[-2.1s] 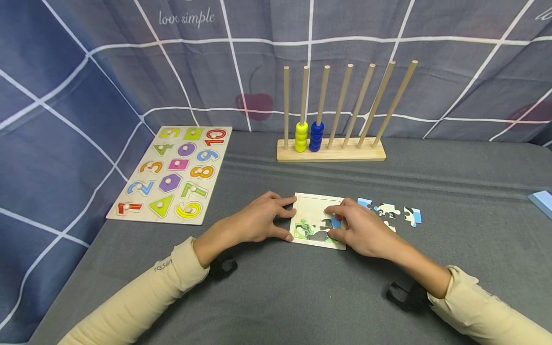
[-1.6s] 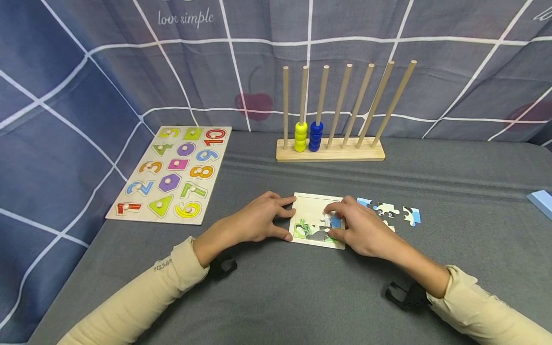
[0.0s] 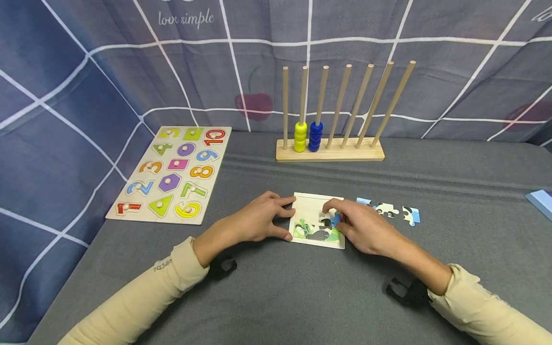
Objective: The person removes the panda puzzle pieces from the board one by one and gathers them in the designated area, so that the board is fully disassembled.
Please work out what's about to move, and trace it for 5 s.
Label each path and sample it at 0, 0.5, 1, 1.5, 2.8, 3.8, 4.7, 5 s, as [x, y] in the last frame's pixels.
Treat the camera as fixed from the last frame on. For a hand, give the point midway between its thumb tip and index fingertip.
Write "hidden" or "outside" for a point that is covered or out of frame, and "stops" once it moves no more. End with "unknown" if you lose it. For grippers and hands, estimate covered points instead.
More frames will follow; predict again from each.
blue, black and white puzzle edge piece: [330, 219] [335, 218] [362, 224] [405, 231] [411, 232] stops
right hand: [328, 220] [331, 219] [358, 226] [400, 232] [404, 231] [312, 230] [300, 232] [301, 231]

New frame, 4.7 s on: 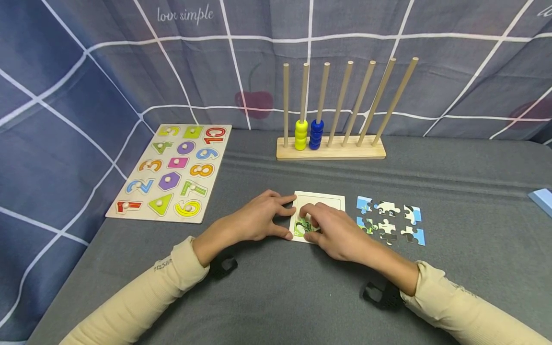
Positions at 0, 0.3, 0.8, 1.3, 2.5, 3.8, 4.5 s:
green bamboo puzzle corner piece: [302, 228] [302, 228] [303, 229] [317, 229] [364, 249] hidden hidden
right hand: [301, 231] [302, 230] [303, 226] [320, 223] [365, 248] [332, 238] [318, 235]

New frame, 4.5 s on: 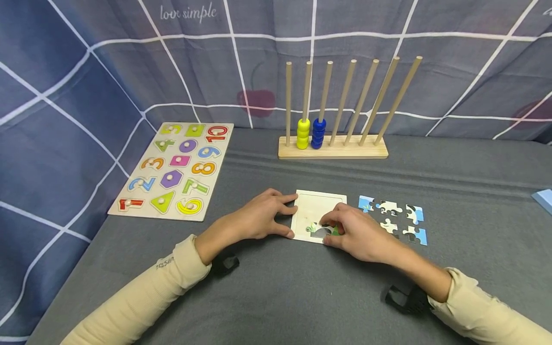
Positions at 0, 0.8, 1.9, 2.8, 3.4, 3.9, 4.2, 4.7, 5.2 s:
black and green panda body puzzle piece: [319, 231] [319, 231] [359, 240] [390, 253] [390, 253] [385, 256] stops
right hand: [320, 234] [324, 233] [365, 242] [398, 254] [395, 255] [374, 245] [353, 237] [333, 233] [332, 233]

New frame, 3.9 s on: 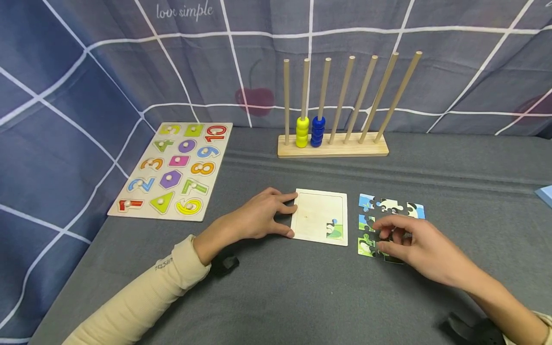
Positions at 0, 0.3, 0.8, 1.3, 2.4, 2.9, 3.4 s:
green and white puzzle corner piece: [335, 230] [335, 230] [335, 230] [335, 230] [335, 232] [354, 237] hidden
right hand: [374, 243] [352, 236] [333, 232] [332, 232] [336, 227] [354, 233] unknown

